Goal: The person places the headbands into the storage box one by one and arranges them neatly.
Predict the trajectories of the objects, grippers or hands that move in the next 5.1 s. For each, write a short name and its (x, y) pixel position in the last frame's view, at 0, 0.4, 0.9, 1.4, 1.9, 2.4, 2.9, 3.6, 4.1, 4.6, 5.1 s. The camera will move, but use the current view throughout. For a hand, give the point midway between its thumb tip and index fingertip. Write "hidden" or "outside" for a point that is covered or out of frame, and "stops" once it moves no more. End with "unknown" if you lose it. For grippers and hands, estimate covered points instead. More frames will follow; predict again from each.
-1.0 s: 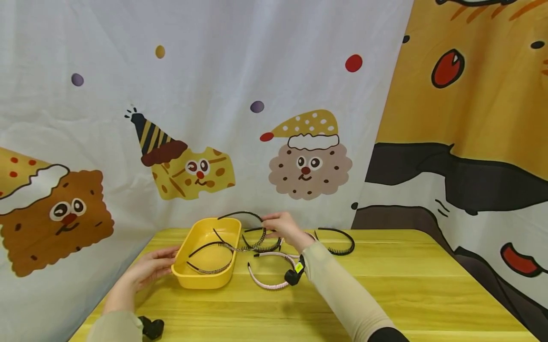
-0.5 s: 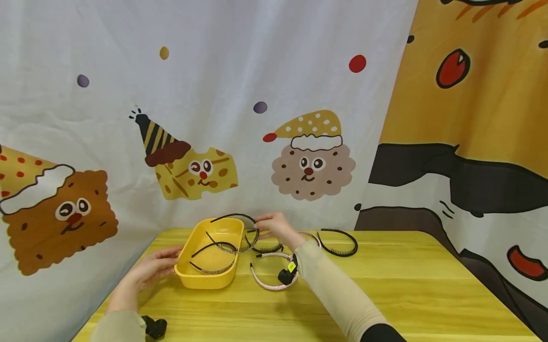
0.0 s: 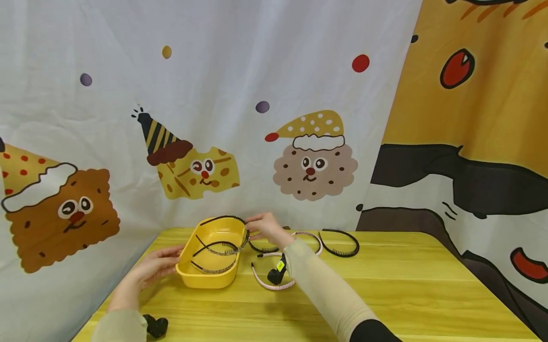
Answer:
black toothed headband: (223, 236) (220, 237) (216, 240) (214, 243) (213, 245) (216, 257) stops
right hand: (245, 225) (241, 227) (237, 230) (234, 233) (233, 234) (234, 233) (251, 229) (309, 228) (346, 229) (365, 237) (362, 241)

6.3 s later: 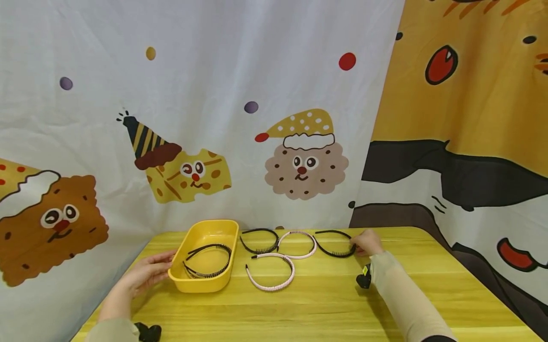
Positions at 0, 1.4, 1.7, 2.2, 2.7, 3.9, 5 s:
black toothed headband: (335, 243) (336, 244) (337, 244) (339, 240) (339, 234) (329, 226) (311, 228)
right hand: (355, 244) (357, 243) (357, 243) (360, 239) (362, 231) (350, 222) (332, 223)

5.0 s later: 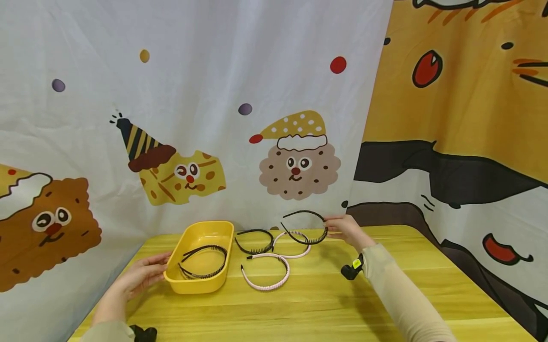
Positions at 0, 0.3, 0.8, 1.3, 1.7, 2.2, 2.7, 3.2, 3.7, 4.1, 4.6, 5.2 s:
black toothed headband: (305, 227) (298, 228) (289, 229) (280, 229) (273, 229) (264, 229) (253, 230) (241, 232) (229, 236) (222, 238) (214, 240) (208, 245)
right hand: (326, 222) (320, 223) (310, 224) (301, 224) (294, 222) (284, 223) (273, 223) (261, 224) (249, 227) (243, 229) (235, 231) (229, 235)

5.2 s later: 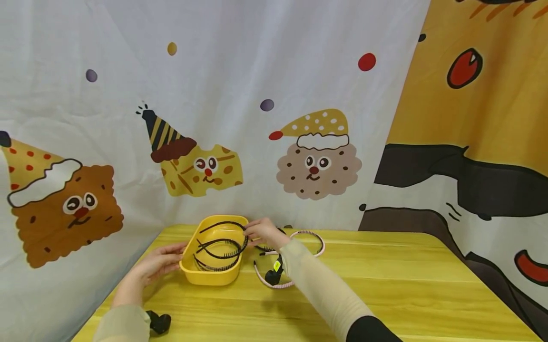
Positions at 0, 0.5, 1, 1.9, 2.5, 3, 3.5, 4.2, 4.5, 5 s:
black toothed headband: (223, 239) (219, 241) (217, 242) (217, 245) (218, 253) stops
right hand: (244, 231) (239, 233) (237, 234) (237, 234) (240, 233) (262, 226) (286, 220) (303, 220) (311, 221) (321, 227)

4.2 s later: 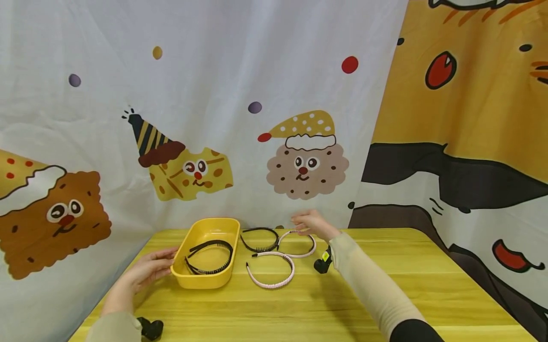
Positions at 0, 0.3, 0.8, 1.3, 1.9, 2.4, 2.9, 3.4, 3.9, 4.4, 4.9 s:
right hand: (293, 219) (301, 221) (312, 226) (314, 232) (312, 235) (312, 238) (314, 241) stops

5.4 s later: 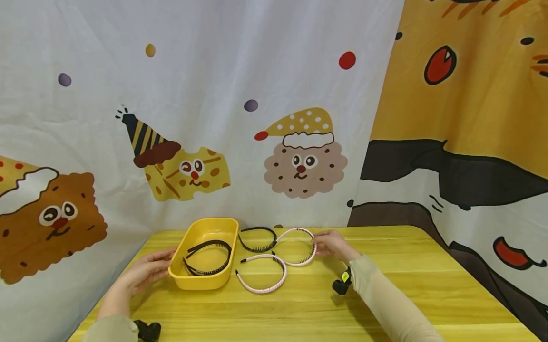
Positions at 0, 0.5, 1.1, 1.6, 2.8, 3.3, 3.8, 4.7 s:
pink headband: (295, 246) (299, 245) (303, 237) (305, 234) (293, 230) (286, 229) (278, 227) (268, 224)
right hand: (314, 240) (318, 236) (323, 230) (326, 227) (313, 224) (305, 223) (298, 221) (288, 218)

